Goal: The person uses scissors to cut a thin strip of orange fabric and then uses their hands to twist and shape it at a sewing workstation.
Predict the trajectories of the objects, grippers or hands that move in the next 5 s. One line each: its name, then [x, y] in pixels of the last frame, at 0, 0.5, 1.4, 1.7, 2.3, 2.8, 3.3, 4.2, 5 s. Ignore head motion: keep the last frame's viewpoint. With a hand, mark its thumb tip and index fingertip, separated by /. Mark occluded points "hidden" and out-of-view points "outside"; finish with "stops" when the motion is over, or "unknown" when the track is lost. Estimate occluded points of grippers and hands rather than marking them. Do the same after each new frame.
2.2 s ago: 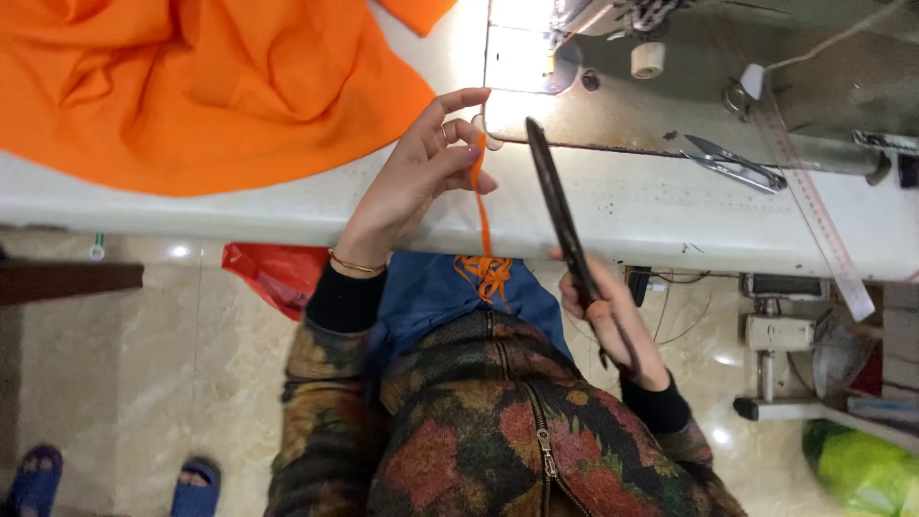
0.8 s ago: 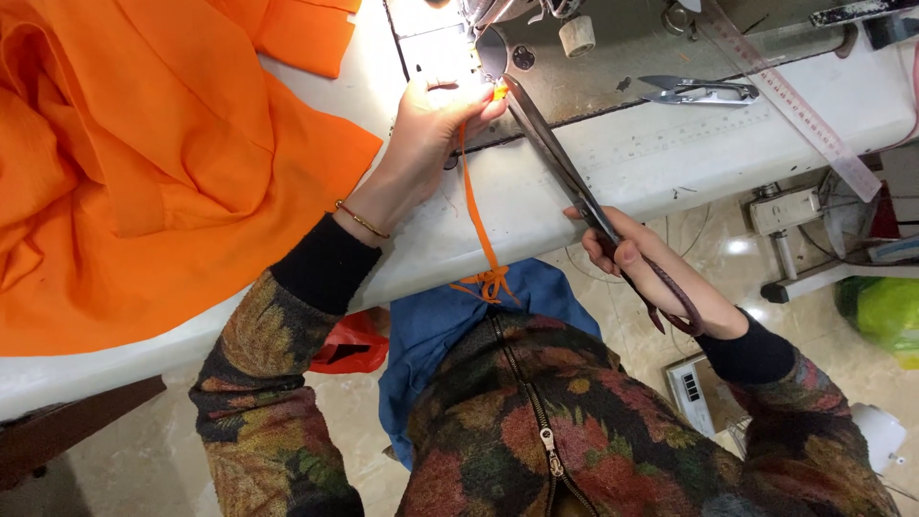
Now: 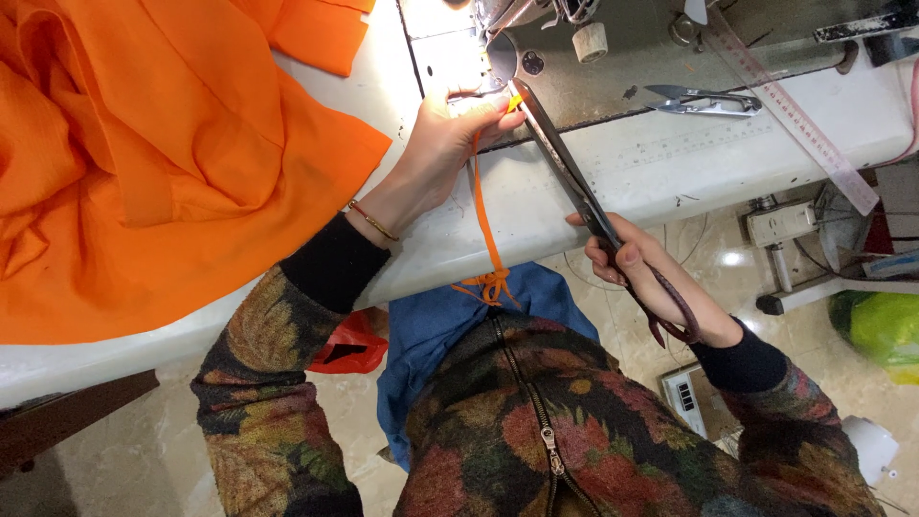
large tailor's scissors: [600, 223] [609, 220] [604, 122] [638, 126] stops
small metal thread snips: [707, 102] [707, 102] [707, 102] [707, 102] [707, 102] [707, 102] [707, 102] [694, 87] [646, 131]
thin orange fabric strip: [482, 218] [484, 219] [483, 256] [532, 251] [529, 73] [289, 131] [239, 113] [234, 119] [307, 91]
left hand: [510, 98]/[511, 93] [510, 104]/[498, 97] [513, 151]/[507, 160] [577, 155]/[595, 162] unknown
right hand: [632, 251]/[566, 219] [638, 247]/[575, 223] [583, 128]/[587, 62] [577, 203]/[500, 211] [772, 123]/[740, 143] [746, 79]/[740, 79] outside [711, 96]/[706, 102] [656, 152]/[621, 153]

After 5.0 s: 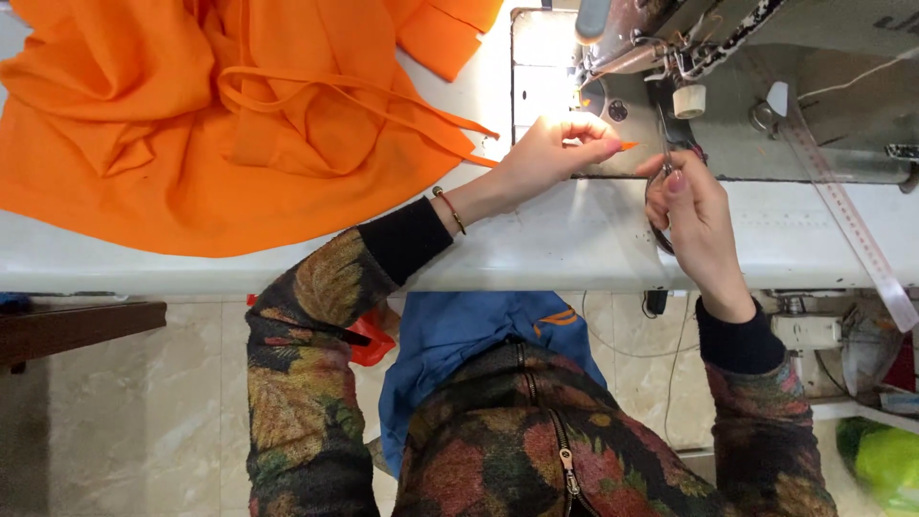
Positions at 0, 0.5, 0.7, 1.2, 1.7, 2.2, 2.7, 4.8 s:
small metal thread snips: [666, 151] [607, 160] [591, 158] [585, 159] [587, 159] [582, 159] [588, 151] [713, 138]
thin orange fabric strip: [345, 86] [307, 101] [295, 110] [292, 111] [294, 111] [292, 110] [294, 110] [335, 115]
left hand: [618, 145]/[618, 147] [577, 110]/[580, 123] [561, 110]/[565, 118] [562, 116]/[568, 122] [565, 121]/[573, 130] [563, 123]/[570, 131] [563, 120]/[561, 134] [554, 133]/[557, 118]
right hand: [674, 171]/[640, 171] [600, 169]/[594, 181] [580, 156]/[574, 169] [579, 143]/[574, 168] [586, 138]/[573, 166] [577, 143]/[572, 167] [585, 142]/[583, 171] unknown

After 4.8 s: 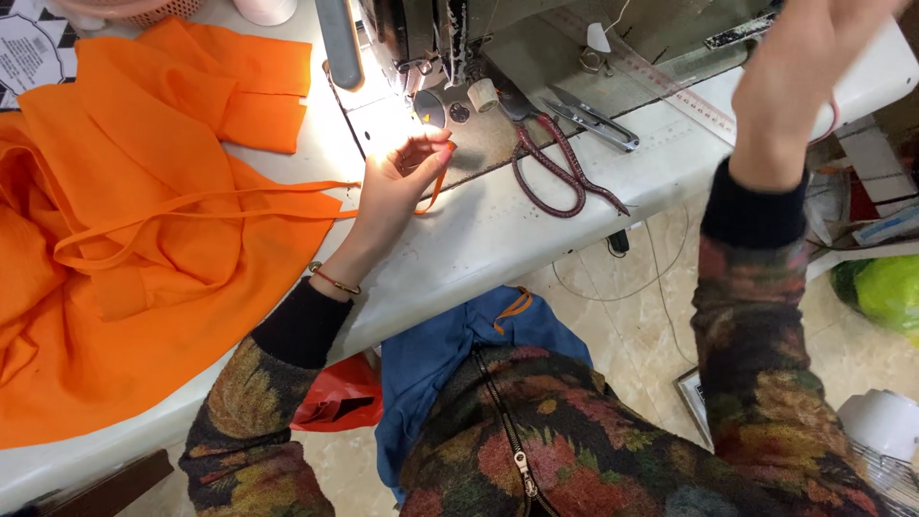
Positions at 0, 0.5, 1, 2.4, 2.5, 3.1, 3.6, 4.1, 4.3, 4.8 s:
thin orange fabric strip: [215, 195] [178, 215] stops
black thread with needle: hidden hidden [421, 193] [333, 191] [331, 192] [354, 203] [446, 178] [446, 170] [447, 173] [455, 180]
left hand: [448, 151]/[450, 137] [546, 256]/[544, 193] [289, 193]/[308, 194] [435, 166]/[440, 171] [435, 169]/[441, 171] [455, 180]/[455, 183] [436, 185]/[437, 187] [449, 181]/[453, 179] [448, 181]/[452, 179] [451, 184]/[457, 186]

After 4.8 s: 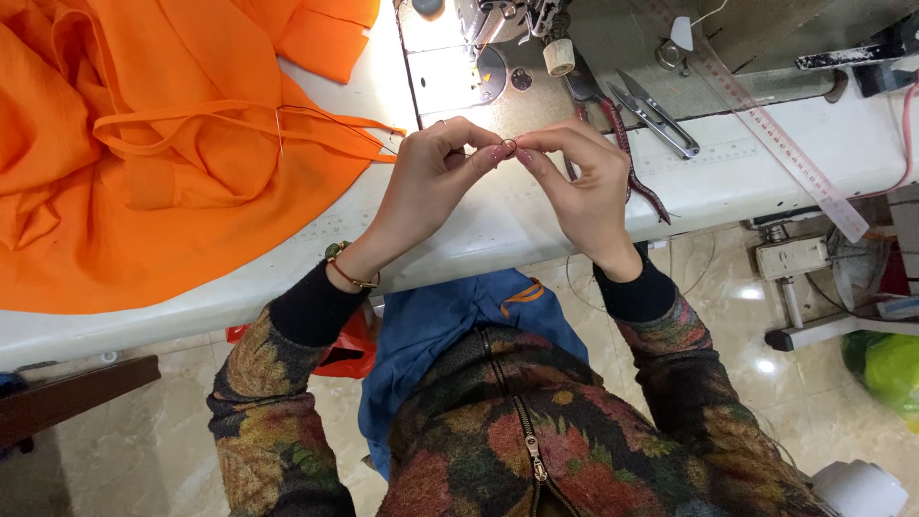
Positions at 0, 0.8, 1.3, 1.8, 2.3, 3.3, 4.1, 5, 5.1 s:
black thread with needle: [507, 146] [512, 144] [516, 147] [517, 147] [516, 148] [516, 145] [527, 140] stops
left hand: [502, 150]/[507, 153] [504, 155]/[513, 150] [506, 159]/[522, 148] [508, 154]/[518, 146] [505, 155]/[519, 147] [510, 142]/[522, 138] [516, 154]/[522, 149] stops
right hand: [514, 147]/[516, 144] [526, 149]/[522, 145] [524, 144]/[522, 141] [527, 142]/[530, 137] [526, 146]/[530, 140] [518, 153]/[529, 149] [534, 138]/[540, 139] [533, 150]/[540, 148] [535, 150]/[542, 149]

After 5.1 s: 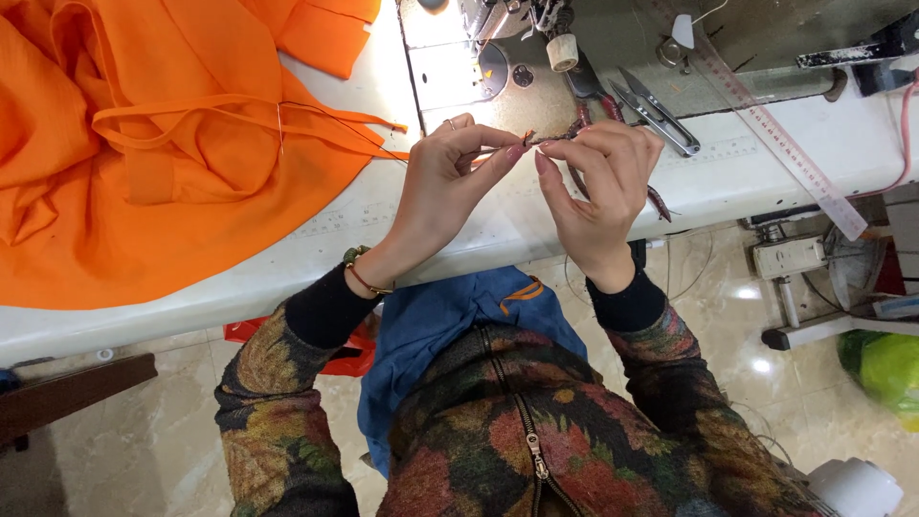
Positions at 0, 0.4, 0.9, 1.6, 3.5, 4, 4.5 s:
thin orange fabric strip: [230, 99] [230, 99] [230, 99] [230, 99] [230, 99] [230, 99] [261, 125]
black thread with needle: [531, 142] [531, 143] [531, 146] [531, 146] [512, 248] [498, 240] [550, 223]
left hand: [517, 151]/[526, 144] [517, 158]/[530, 149] [518, 154]/[533, 145] [521, 156]/[537, 147] [475, 281]/[482, 274] [352, 261]/[369, 259] [376, 117]/[374, 125]
right hand: [537, 147]/[545, 145] [538, 148]/[545, 148] [533, 153]/[541, 133] [534, 155]/[540, 136] [538, 231]/[540, 229] [681, 185]/[684, 189] [687, 202]/[686, 202]

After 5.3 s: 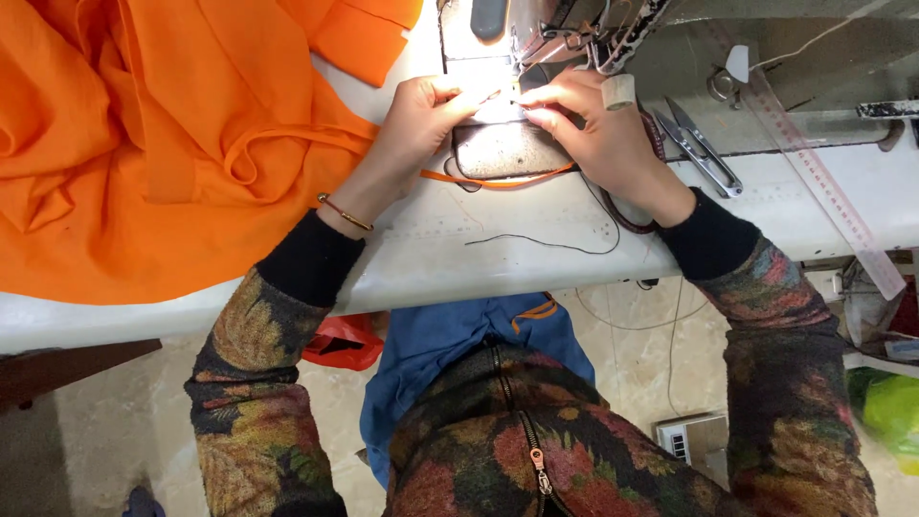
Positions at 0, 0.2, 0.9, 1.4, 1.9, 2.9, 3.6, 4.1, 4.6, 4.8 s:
black thread with needle: [574, 248] [572, 248] [572, 247] [570, 247] [567, 249] [505, 177] [563, 224] [533, 230] [528, 216] [526, 217]
left hand: [493, 95]/[438, 115] [499, 101]/[441, 123] [502, 107]/[455, 130] [499, 114]/[461, 135] [504, 116]/[480, 139] [485, 85]/[438, 110] [485, 92]/[454, 114] [494, 106]/[472, 120] [506, 110]/[489, 133] [506, 108]/[503, 127]
right hand: [534, 109]/[523, 105] [534, 103]/[523, 100] [538, 106]/[527, 97] [535, 109]/[525, 102] [532, 106]/[534, 106] [527, 212]/[526, 217] [638, 353]/[636, 371] [543, 123]/[541, 125] [508, 174]/[510, 172] [510, 180]/[513, 179]

